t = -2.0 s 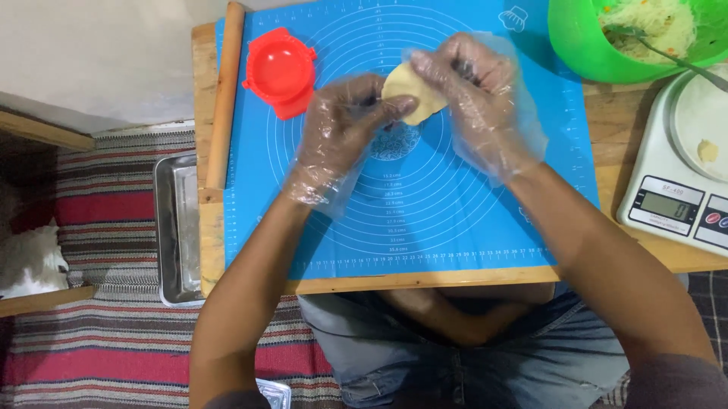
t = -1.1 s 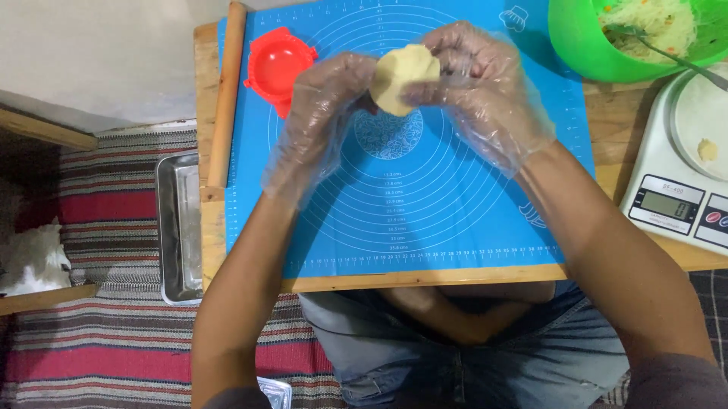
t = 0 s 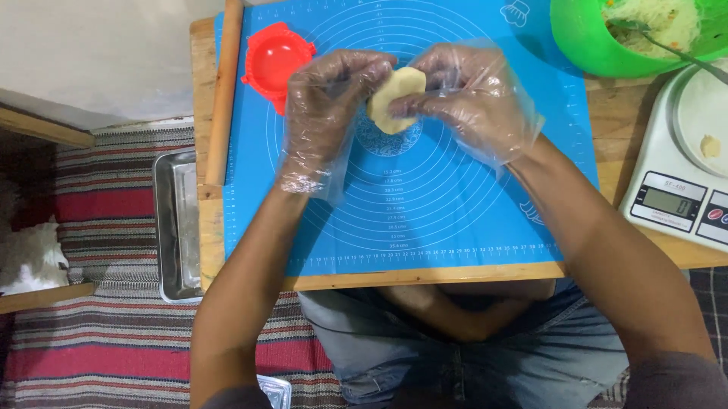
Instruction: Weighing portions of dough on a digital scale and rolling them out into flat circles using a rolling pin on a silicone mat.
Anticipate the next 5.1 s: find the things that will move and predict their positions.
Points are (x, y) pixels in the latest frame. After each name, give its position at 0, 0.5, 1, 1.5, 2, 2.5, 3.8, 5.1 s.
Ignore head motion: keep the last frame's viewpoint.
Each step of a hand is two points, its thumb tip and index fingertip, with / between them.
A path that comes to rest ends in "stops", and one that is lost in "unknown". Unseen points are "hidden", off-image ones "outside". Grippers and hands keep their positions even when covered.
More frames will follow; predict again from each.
pale yellow dough piece: (396, 98) (388, 70) (376, 72) (374, 72) (415, 165) hidden (395, 75) hidden
left hand: (387, 74)/(386, 61) (368, 62)/(369, 62) (359, 59)/(352, 63) (362, 58)/(350, 65) (470, 188)/(446, 134) (480, 180)/(476, 179) (386, 91)/(381, 60) (398, 84)/(392, 59)
right hand: (402, 112)/(406, 87) (389, 154)/outside (410, 151)/outside (405, 79)/outside (465, 29)/outside (418, 61)/outside (396, 78)/(413, 71) (390, 85)/(397, 66)

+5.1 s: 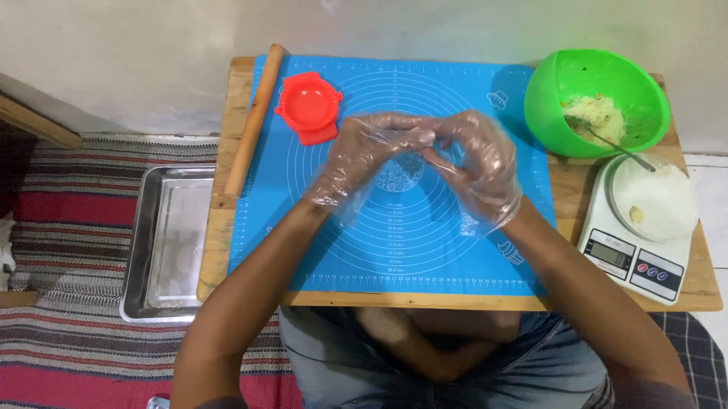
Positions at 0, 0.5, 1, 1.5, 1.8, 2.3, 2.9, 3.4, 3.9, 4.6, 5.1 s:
left hand: (429, 139)/(424, 120) (425, 137)/(427, 121) (424, 143)/(424, 129) (426, 145)/(428, 133) (429, 143)/(424, 123) (428, 144)/(426, 123) (424, 134)/(418, 124) (424, 140)/(427, 120) (426, 146)/(427, 138) (417, 141)/(420, 126) (428, 157)/(426, 138)
right hand: (419, 139)/(429, 126) (443, 154)/(450, 141) (437, 158)/(444, 140) (459, 148)/(446, 144) (438, 152)/(449, 128) (438, 149)/(452, 136) (434, 160)/(447, 133) (435, 154)/(464, 132) (414, 164)/(442, 135) (416, 160)/(456, 122) (422, 158)/(434, 134)

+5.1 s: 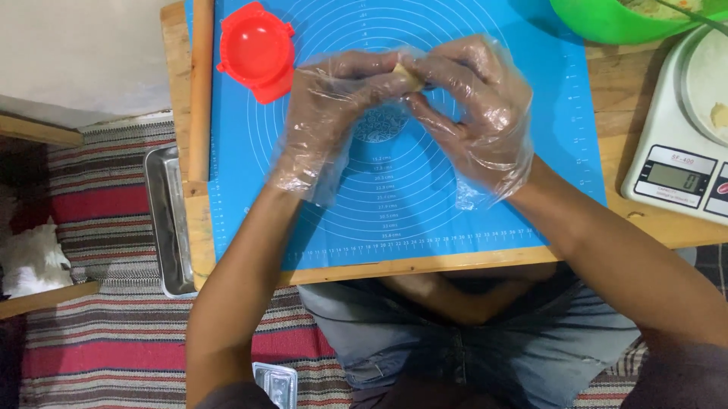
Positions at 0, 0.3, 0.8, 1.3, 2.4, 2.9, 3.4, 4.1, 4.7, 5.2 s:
pale yellow dough piece: (406, 75) (397, 79) (407, 60) (402, 70) (404, 54) (416, 56) (414, 50) (412, 65) (407, 75) (399, 81)
left hand: (402, 90)/(396, 63) (388, 75)/(385, 55) (396, 83)/(393, 45) (388, 73)/(386, 58) (399, 77)/(389, 52) (415, 90)/(400, 51) (414, 86)/(399, 37) (400, 81)/(392, 54) (390, 68)/(398, 58) (380, 58)/(388, 83)
right hand: (397, 93)/(401, 56) (398, 104)/(407, 66) (404, 89)/(415, 47) (408, 93)/(417, 59) (412, 90)/(430, 51) (438, 63)/(433, 42) (435, 70)/(433, 36) (421, 78)/(415, 46) (427, 83)/(429, 54) (398, 111)/(407, 61)

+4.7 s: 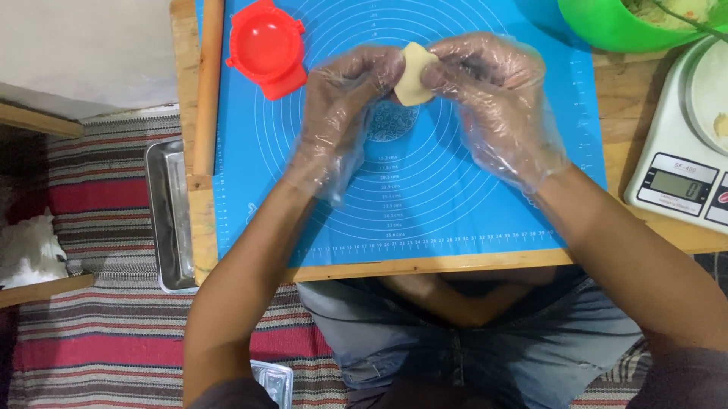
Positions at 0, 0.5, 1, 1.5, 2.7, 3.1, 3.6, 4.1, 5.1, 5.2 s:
left hand: (398, 67)/(406, 58) (389, 57)/(395, 83) (405, 84)/(408, 77) (401, 69)/(392, 106) (407, 71)/(412, 57) (402, 74)/(411, 55) (382, 78)/(396, 72) (406, 86)/(396, 74) (396, 71)/(395, 48) (409, 90)/(399, 68)
right hand: (434, 84)/(436, 55) (404, 111)/(415, 61) (400, 92)/(421, 60) (409, 111)/(412, 71) (445, 75)/(444, 68) (452, 79)/(454, 44) (449, 82)/(448, 60) (422, 81)/(433, 71) (421, 87)/(453, 41) (423, 86)/(453, 47)

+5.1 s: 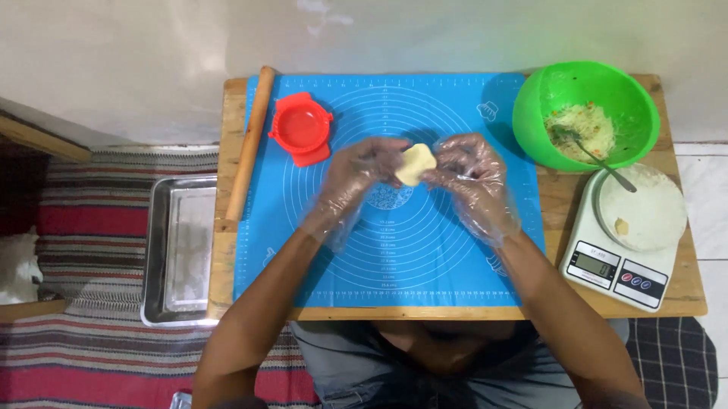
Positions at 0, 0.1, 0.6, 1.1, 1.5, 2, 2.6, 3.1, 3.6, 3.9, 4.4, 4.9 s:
pale yellow dough piece: (415, 164) (419, 162) (409, 158) (388, 163) (403, 162) (413, 162) (419, 167) (414, 160) (410, 164) (413, 162) (419, 171) (410, 162)
left hand: (405, 159)/(403, 142) (412, 173)/(403, 155) (398, 161)/(390, 151) (382, 143)/(388, 133) (399, 161)/(404, 140) (409, 159)/(403, 141) (411, 150)/(409, 138) (413, 166)/(409, 147) (401, 162)/(398, 153) (410, 161)/(406, 137) (410, 163)/(406, 150) (404, 158)/(402, 147)
right hand: (421, 172)/(445, 145) (422, 172)/(445, 149) (415, 187)/(432, 146) (397, 169)/(395, 153) (417, 167)/(417, 153) (405, 189)/(422, 137) (414, 168)/(422, 151) (406, 173)/(423, 139) (409, 172)/(420, 150) (414, 169)/(424, 151) (419, 170)/(426, 159) (401, 195)/(425, 149)

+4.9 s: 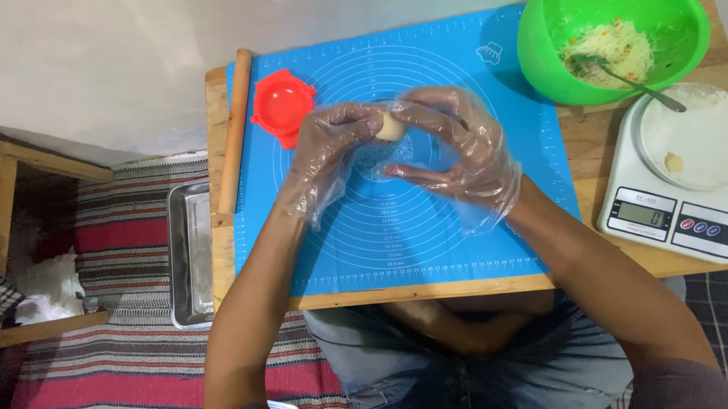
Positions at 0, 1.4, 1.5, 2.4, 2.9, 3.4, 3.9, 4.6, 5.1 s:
pale yellow dough piece: (389, 126) (389, 123) (391, 124) (396, 120) (404, 128) (398, 131) (396, 133) (394, 121) (396, 121)
left hand: (386, 124)/(383, 112) (376, 118)/(380, 108) (377, 118)/(380, 109) (384, 126)/(382, 105) (392, 142)/(392, 112) (386, 128)/(391, 116) (386, 130)/(389, 112) (398, 127)/(388, 111) (387, 126)/(385, 100)
right hand: (381, 167)/(394, 107) (374, 170)/(411, 61) (374, 163)/(406, 76) (398, 135)/(408, 109) (400, 144)/(411, 115) (396, 146)/(402, 117) (386, 158)/(409, 128) (404, 134)/(402, 118) (405, 143)/(407, 108)

